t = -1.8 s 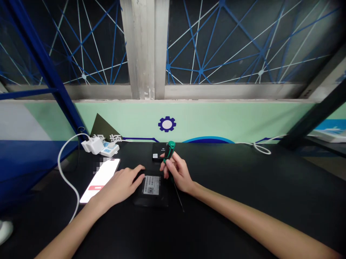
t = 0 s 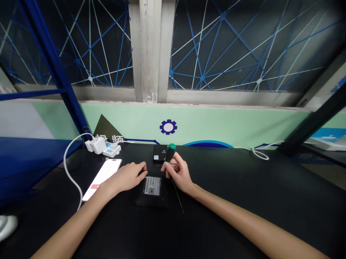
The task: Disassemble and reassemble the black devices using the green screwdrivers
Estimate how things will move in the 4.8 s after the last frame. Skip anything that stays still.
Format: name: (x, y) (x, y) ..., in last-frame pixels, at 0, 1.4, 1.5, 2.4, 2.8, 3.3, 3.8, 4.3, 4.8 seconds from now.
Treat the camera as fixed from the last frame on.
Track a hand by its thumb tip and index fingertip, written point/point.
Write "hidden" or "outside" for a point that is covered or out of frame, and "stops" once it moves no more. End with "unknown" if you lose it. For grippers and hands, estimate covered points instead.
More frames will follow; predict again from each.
left hand: (148, 171)/(146, 174) (145, 168)/(139, 176) stops

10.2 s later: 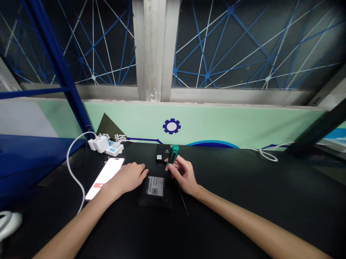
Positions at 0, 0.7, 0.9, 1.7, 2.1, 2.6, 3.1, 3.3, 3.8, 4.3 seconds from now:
green and black screwdriver: (172, 158) (168, 158) (167, 158) (163, 157) (165, 151) (169, 154) (174, 165) (177, 171) (187, 187) (197, 203)
right hand: (168, 164)/(168, 165) (168, 165)/(168, 165) (166, 165)/(170, 165) (165, 165)/(173, 166) (177, 155)/(178, 154) (178, 154)/(179, 149) (175, 152)/(179, 160) (176, 158)/(176, 158) (179, 164)/(180, 167) (170, 167)/(176, 164)

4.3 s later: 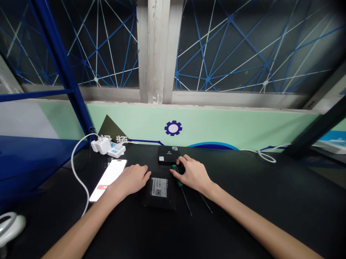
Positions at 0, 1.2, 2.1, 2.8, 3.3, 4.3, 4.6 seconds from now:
black box-shaped device: (159, 191) (160, 190) (162, 171) (157, 179) (157, 180) (151, 177) (150, 177)
left hand: (150, 171)/(144, 179) (150, 171)/(144, 179) (147, 152)/(144, 161) (149, 164)/(146, 169) (154, 172)/(146, 168) (150, 170)/(146, 169) (155, 191)/(158, 165)
right hand: (173, 169)/(179, 166) (168, 189)/(170, 171) (169, 176)/(171, 158) (168, 198)/(166, 186) (171, 194)/(169, 188) (177, 165)/(178, 170) (178, 166)/(177, 171)

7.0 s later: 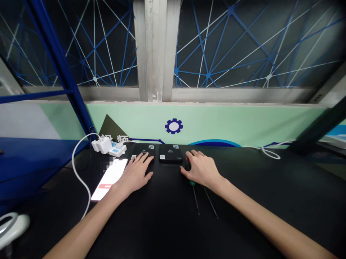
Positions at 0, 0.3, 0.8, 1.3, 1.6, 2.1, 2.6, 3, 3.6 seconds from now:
black box-shaped device: (170, 153) (170, 153) (166, 168) (165, 177) (164, 181) (165, 182) (165, 181) (164, 181) (165, 172)
green and black screwdriver: (205, 191) (208, 199) stops
green and black screwdriver: (193, 185) (195, 193) stops
left hand: (151, 172)/(153, 157) (150, 172)/(153, 157) (147, 167)/(153, 157) (154, 167)/(158, 160) (157, 169)/(157, 163) (158, 173)/(157, 165) (154, 170)/(154, 166) (154, 165)/(152, 167) (150, 149)/(149, 161)
right hand: (182, 165)/(187, 162) (176, 168)/(171, 157) (178, 175)/(174, 178) (181, 188)/(177, 192) (179, 192)/(176, 197) (173, 171)/(172, 163) (172, 189)/(171, 169) (171, 190)/(171, 168) (173, 175)/(173, 157)

